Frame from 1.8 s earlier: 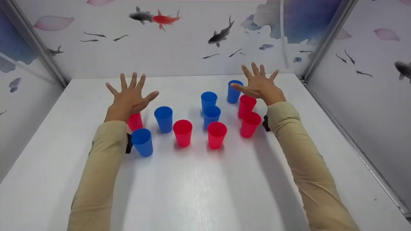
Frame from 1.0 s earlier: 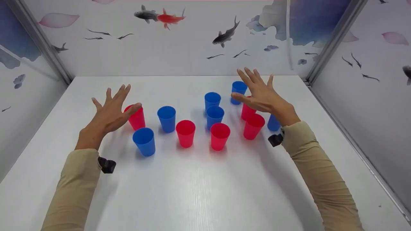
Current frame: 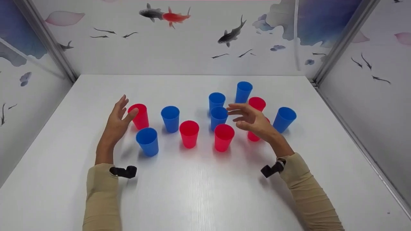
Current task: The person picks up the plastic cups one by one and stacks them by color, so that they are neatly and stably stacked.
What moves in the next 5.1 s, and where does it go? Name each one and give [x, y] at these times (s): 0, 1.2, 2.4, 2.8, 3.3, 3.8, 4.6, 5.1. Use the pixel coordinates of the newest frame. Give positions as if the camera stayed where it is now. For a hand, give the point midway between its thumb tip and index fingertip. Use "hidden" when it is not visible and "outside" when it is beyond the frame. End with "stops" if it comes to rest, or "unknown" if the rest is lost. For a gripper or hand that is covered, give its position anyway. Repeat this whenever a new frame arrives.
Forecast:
red plastic cup: [223, 138] [224, 137] [194, 105] [172, 94] [151, 89] [136, 94] [136, 109] [138, 113]
left hand: [136, 104] [140, 112] stops
right hand: [233, 116] [226, 134] [195, 101] [174, 89] [152, 85] [139, 90] [139, 104] [147, 98]

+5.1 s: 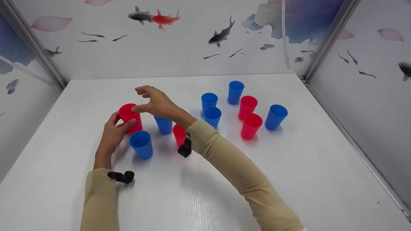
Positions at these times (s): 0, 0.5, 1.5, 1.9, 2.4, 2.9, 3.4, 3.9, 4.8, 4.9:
red plastic cup: [179, 134] [179, 134] [179, 134] [179, 134] [184, 136] [184, 136] [183, 132] [173, 117] [134, 96] [131, 96]
right hand: [139, 101] [160, 97] [185, 118] [184, 126] [186, 133] [185, 132] [184, 128] [174, 113] [136, 91] [133, 91]

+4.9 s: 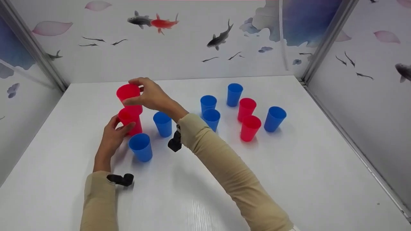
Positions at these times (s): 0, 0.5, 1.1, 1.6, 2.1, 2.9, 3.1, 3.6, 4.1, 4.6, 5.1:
red plastic cup: [130, 99] [126, 107] [128, 116] stops
right hand: [132, 94] [128, 101] [134, 111] [142, 99] [168, 86] [229, 100] [239, 104] [249, 111] [250, 116] [250, 123] [250, 125]

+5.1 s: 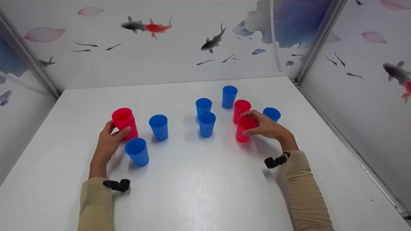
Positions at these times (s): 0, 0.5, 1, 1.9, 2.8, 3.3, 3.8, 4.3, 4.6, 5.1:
red plastic cup: [246, 130] [242, 125] [229, 111] [182, 91] [130, 97] [117, 104] [123, 116] stops
right hand: [246, 126] [242, 120] [231, 103] [184, 84] [133, 91] [121, 100] [127, 109] [146, 95] [167, 82] [208, 78]

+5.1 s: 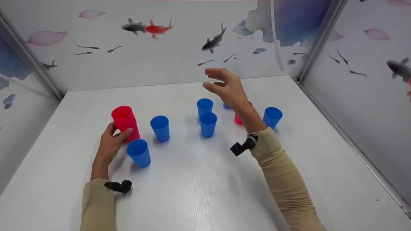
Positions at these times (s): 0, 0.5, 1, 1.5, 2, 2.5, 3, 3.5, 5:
red plastic cup: [240, 118] [240, 118] [240, 118] [240, 118] [241, 111] [240, 108] [235, 99] [225, 86] [130, 93]
right hand: [208, 79] [237, 90] [247, 94] [248, 99] [247, 105] [245, 104] [238, 94] [228, 81] [133, 87]

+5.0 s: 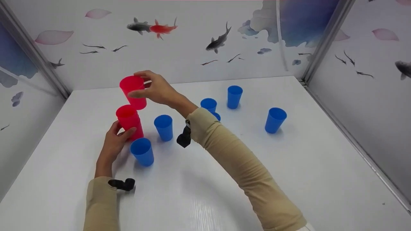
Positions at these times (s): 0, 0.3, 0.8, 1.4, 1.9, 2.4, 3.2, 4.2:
red plastic cup: [134, 92] [126, 96] [125, 106] [127, 113] stops
right hand: [137, 86] [130, 90] [130, 101] [136, 103] [161, 88] [209, 90] [271, 95] [278, 116]

